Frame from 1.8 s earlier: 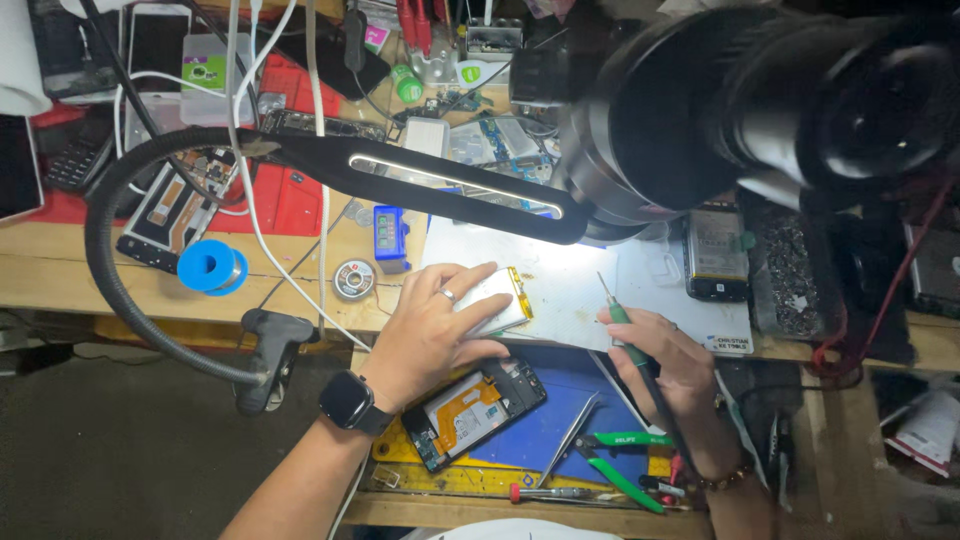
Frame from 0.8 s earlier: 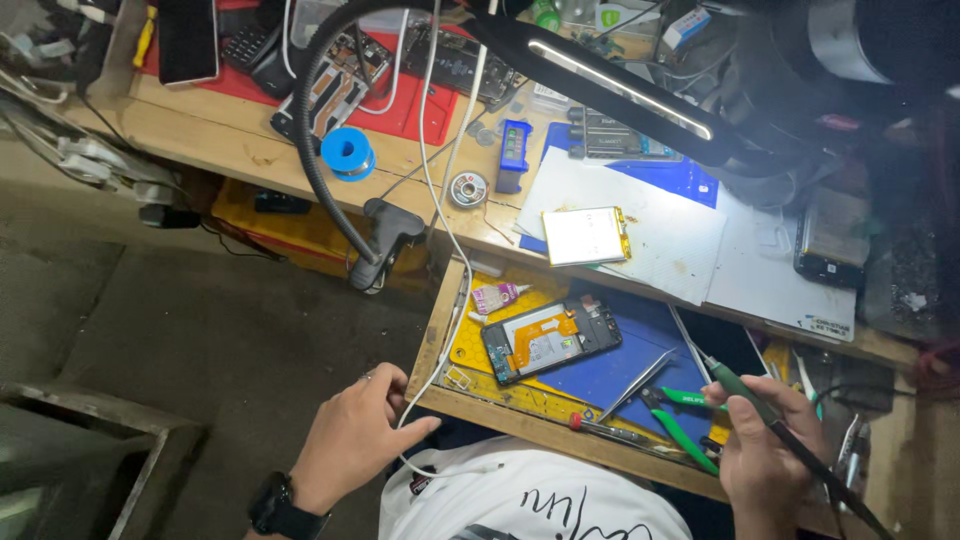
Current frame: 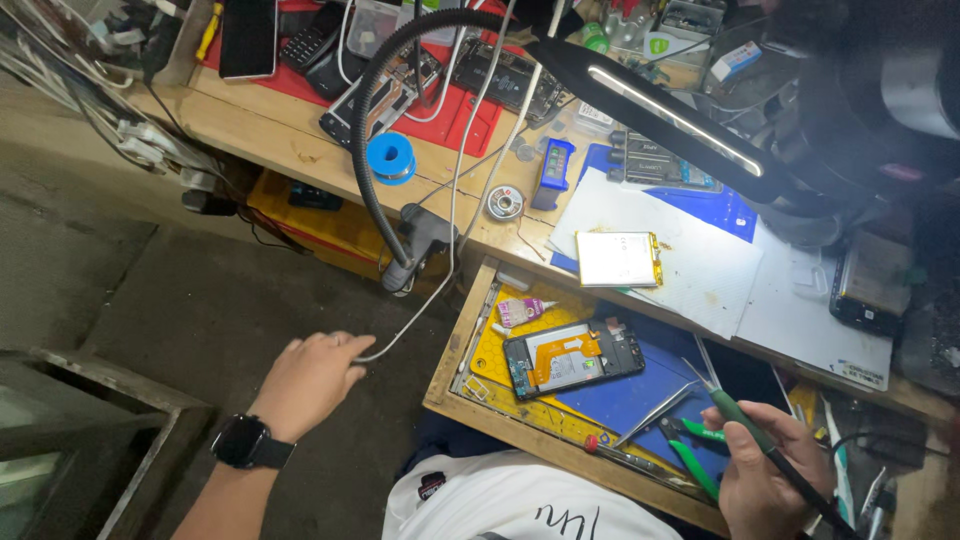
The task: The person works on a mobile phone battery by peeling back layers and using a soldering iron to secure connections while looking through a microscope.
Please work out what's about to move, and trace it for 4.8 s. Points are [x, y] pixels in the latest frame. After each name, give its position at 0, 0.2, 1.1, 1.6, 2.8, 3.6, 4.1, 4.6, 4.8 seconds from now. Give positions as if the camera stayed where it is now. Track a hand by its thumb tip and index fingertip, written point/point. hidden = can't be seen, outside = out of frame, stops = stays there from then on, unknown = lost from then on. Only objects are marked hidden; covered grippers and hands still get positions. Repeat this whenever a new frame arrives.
green-handled soldering iron: [753, 432] [748, 429] [599, 331] [542, 264] [647, 420] [666, 401] [761, 348] [745, 312] [735, 311]
white charging cable: [453, 202] [458, 164] stops
left hand: [366, 362]/[371, 340] [421, 288]/[422, 269] [456, 234]/[445, 228] [465, 263]/[470, 253] [514, 371]/[515, 363] [606, 386]/[611, 372] [655, 255]/[662, 250] [653, 257]/[655, 252] [653, 259]/[654, 253]
right hand: [733, 426]/[744, 411] [731, 422]/[743, 404] [552, 363]/[568, 323] [490, 269]/[514, 244] [610, 401]/[637, 396] [615, 391]/[636, 381] [747, 357]/[740, 320] [720, 308]/[729, 299] [714, 307]/[723, 297]

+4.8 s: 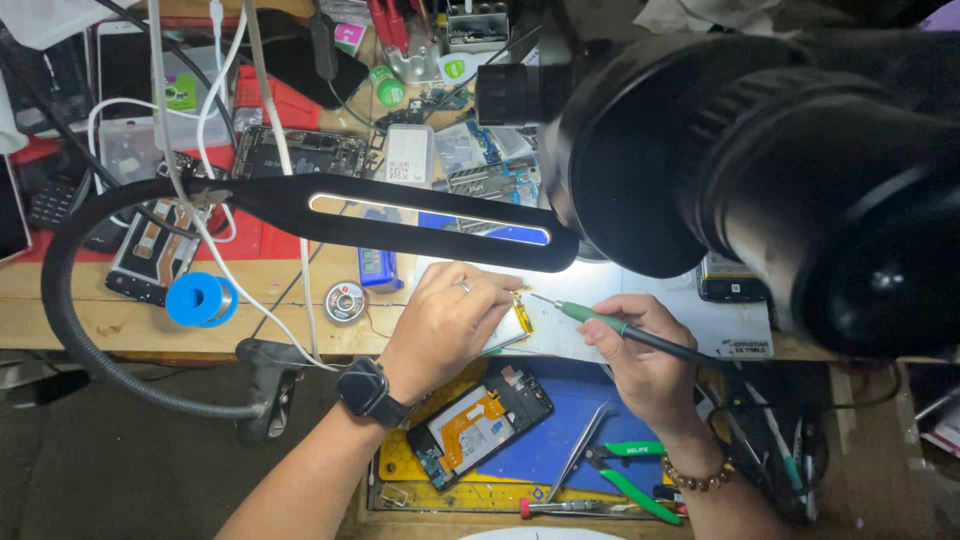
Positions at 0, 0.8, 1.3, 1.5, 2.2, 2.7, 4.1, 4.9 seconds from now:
green-handled soldering iron: [612, 324] [600, 336] [597, 332] stops
left hand: [506, 308]/[503, 304] [503, 307]/[504, 302] [502, 304]/[507, 294] [502, 305]/[504, 297] [499, 304]/[503, 296] [492, 305]/[500, 292] stops
right hand: [591, 327]/[596, 311] [577, 337]/[590, 319] [573, 331]/[585, 315] stops

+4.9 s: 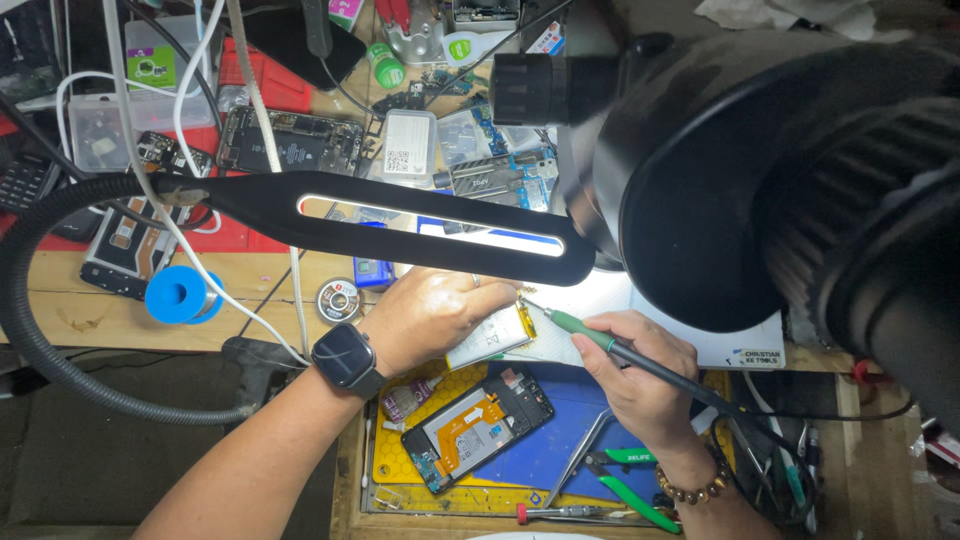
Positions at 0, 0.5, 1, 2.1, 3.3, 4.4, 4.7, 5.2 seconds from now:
green-handled soldering iron: [603, 341] [606, 340] [608, 337] [620, 332] [611, 336] [649, 324] [653, 323] [805, 361]
silver phone battery with yellow tape: [494, 332] [495, 331] [500, 330] [488, 298] [488, 303] [485, 318] stops
curved metal tweezers: [578, 455] [578, 455] [578, 455] [578, 455] [578, 455] [578, 455] [601, 439] [578, 427]
left hand: [493, 302]/[513, 295] [493, 303]/[513, 294] [506, 311]/[509, 299] [514, 341]/[526, 315] [511, 359]/[533, 333] [492, 520]/[496, 507] [607, 474]/[583, 452] [560, 471]/[575, 450]
right hand: [579, 336]/[590, 325] [583, 337]/[595, 324] [587, 334]/[599, 323] [596, 331]/[608, 319] [590, 337]/[602, 323] [631, 327]/[631, 311] [638, 323]/[638, 306] [794, 375]/[798, 341]

